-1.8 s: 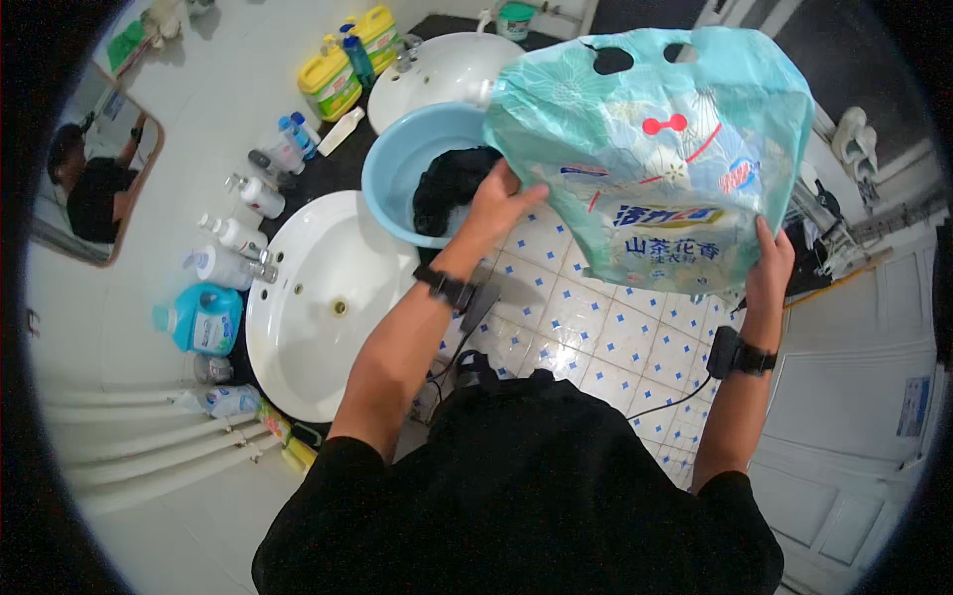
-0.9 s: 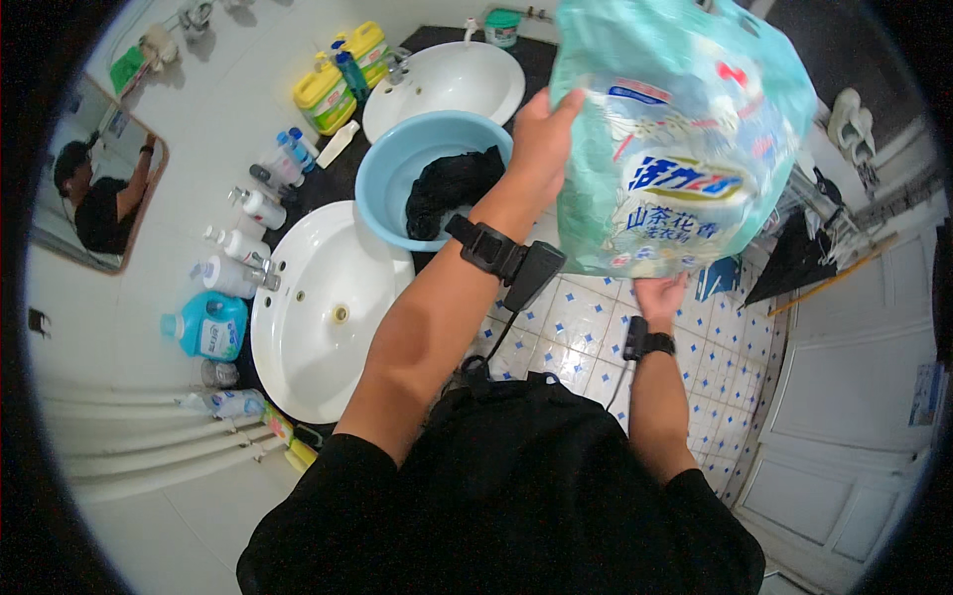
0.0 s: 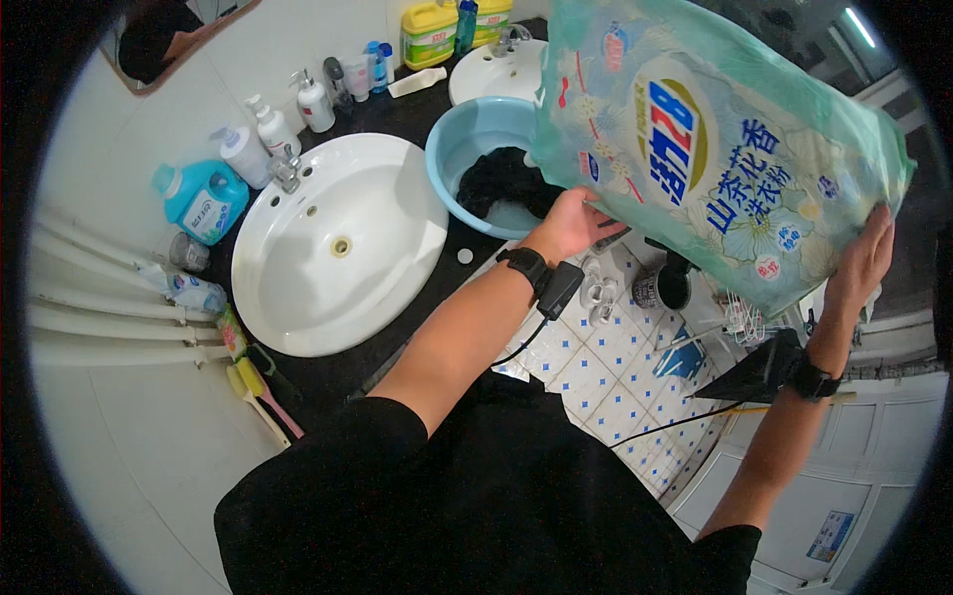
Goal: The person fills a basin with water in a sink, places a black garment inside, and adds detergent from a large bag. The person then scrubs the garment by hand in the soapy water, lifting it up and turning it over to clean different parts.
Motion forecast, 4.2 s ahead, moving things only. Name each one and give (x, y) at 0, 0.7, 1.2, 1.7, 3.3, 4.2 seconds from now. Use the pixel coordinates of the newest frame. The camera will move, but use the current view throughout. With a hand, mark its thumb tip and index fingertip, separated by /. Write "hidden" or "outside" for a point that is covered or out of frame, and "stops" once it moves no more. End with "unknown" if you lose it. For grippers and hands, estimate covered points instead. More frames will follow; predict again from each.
large green detergent bag: (707, 149) (715, 148) (726, 152) (718, 139) (707, 151) (694, 271)
left hand: (595, 191)/(611, 184) (579, 205)/(591, 193) (587, 200)/(601, 192) (578, 186)/(594, 183) (587, 196)/(603, 192) (641, 242)/(637, 222)
right hand: (883, 209)/(873, 192) (870, 176)/(858, 163) (887, 180)/(877, 167) (886, 167)/(871, 156) (878, 193)/(868, 182) (701, 365)/(702, 362)

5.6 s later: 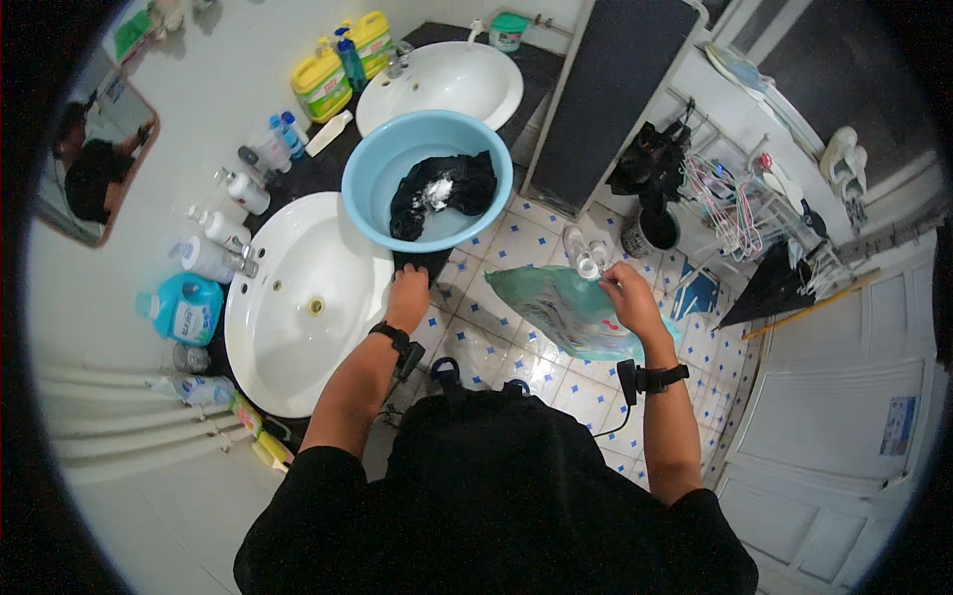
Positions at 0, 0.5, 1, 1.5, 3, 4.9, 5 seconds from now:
large green detergent bag: (573, 312) (591, 324) (634, 333) (651, 348) (593, 205) hidden hidden
small white screw cap: hidden (570, 249) (596, 279) (610, 287) (567, 173) hidden hidden
left hand: (421, 285)/(421, 276) (578, 251)/(573, 242) (604, 281)/(613, 254) (607, 288)/(624, 273) (568, 181)/(574, 163) (330, 141)/(345, 134) (317, 161)/(331, 153)
right hand: (604, 281)/(611, 276) (594, 278)/(600, 274) (618, 293)/(623, 293) (631, 310)/(636, 309) (592, 183)/(595, 179) unknown

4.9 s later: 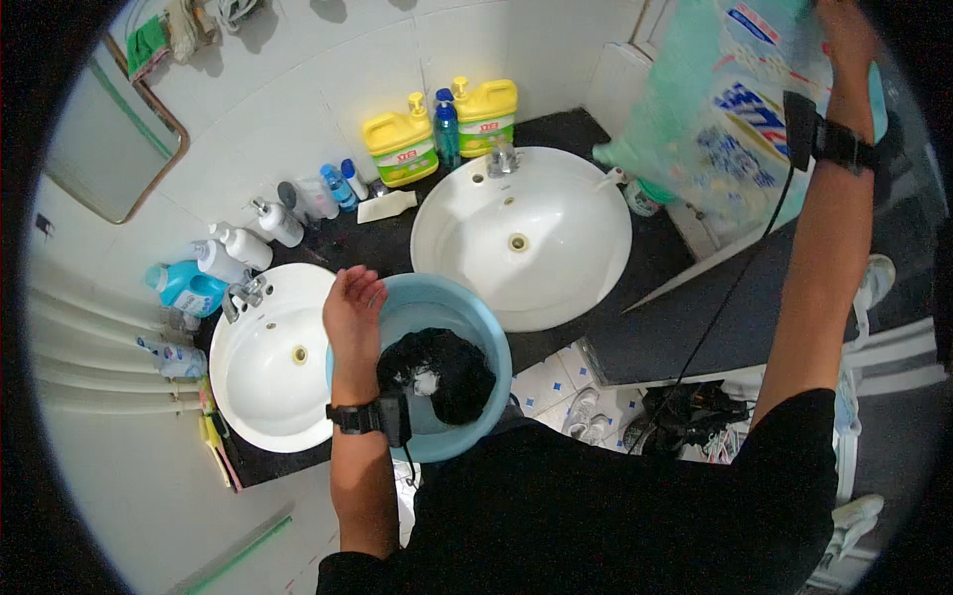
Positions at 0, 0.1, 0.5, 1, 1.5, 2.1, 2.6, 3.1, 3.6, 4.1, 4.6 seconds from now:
large green detergent bag: hidden hidden (579, 78) (560, 132) hidden hidden hidden hidden hidden hidden hidden
black garment: (439, 373) (439, 373) (439, 373) (439, 373) (425, 374) (410, 353) (415, 353) (425, 361) (434, 355) (430, 361) (420, 344)
left hand: (343, 269)/(364, 267) (320, 286)/(340, 282) (305, 335)/(319, 331) (359, 305)/(372, 305) (406, 349)/(413, 344) (417, 314)/(425, 312) (411, 325)/(405, 321) (411, 380)/(448, 347) (408, 375)/(445, 347) (432, 324)/(436, 318) (436, 300)/(423, 292)

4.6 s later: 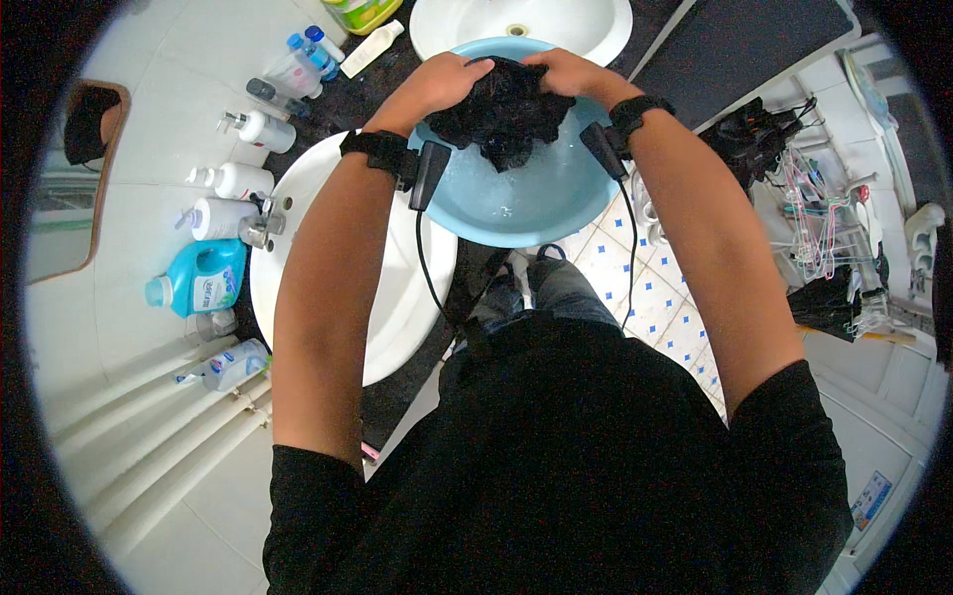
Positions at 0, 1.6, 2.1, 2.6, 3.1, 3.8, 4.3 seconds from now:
black garment: (503, 109) (504, 128) (508, 128) (503, 125) (505, 135) (501, 132) (506, 126)
left hand: (495, 61)/(469, 76) (494, 143)/(501, 116) (512, 136)/(505, 120) (479, 123)/(491, 125) (496, 114)/(502, 103) (504, 173)/(499, 161) (495, 187)/(507, 168)
right hand: (544, 81)/(524, 67) (540, 133)/(539, 130) (525, 110)/(528, 117) (519, 129)/(527, 121) (529, 111)/(531, 108) (524, 151)/(525, 139) (541, 184)/(538, 180)

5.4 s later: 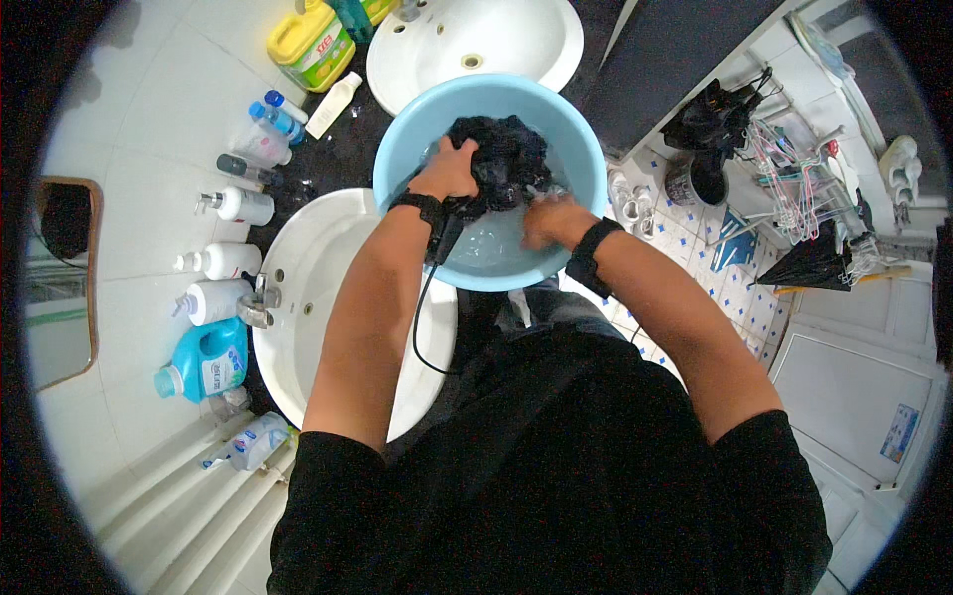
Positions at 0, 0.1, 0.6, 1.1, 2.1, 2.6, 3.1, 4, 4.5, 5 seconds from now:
black garment: (496, 164) (489, 165) (449, 179) (433, 181) (436, 177) (441, 172) (447, 179) (458, 167) (486, 180) (467, 141)
left hand: (469, 186)/(471, 139) (468, 187)/(466, 149) (444, 161)/(445, 144) (423, 161)/(422, 144) (425, 161)/(423, 143) (433, 157)/(428, 140) (450, 146)/(445, 143) (431, 132)/(429, 110) (445, 144)/(447, 121) (339, 65)/(372, 34)
right hand: (526, 247)/(524, 236) (521, 252)/(518, 245) (505, 246)/(498, 228) (514, 253)/(515, 243) (535, 235)/(534, 221) (532, 246)/(534, 229) (488, 175)/(480, 154) (479, 179)/(484, 152) (506, 142)/(502, 119) (556, 113)/(544, 95)

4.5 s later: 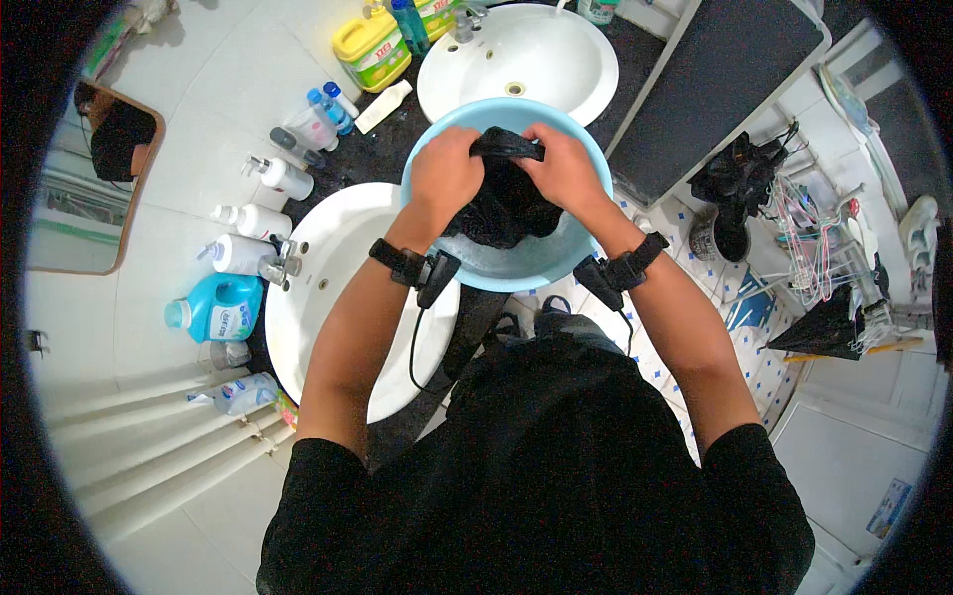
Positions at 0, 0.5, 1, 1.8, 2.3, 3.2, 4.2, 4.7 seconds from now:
black garment: (503, 190) (490, 151) (498, 106) (518, 187) (533, 191) (506, 74) (498, 143) (502, 196)
left hand: (473, 152)/(478, 132) (389, 65)/(421, 45) (337, 23)/(353, 8) (463, 185)/(466, 173) (530, 157)/(524, 147) outside/(314, 3) (429, 80)/(448, 76) (491, 195)/(461, 182)
right hand: (526, 158)/(526, 138) (578, 141)/(569, 122) (645, 31)/(621, 5) (560, 88)/(545, 87) (556, 104)/(544, 95) outside (576, 66)/(554, 60) (517, 215)/(515, 160)

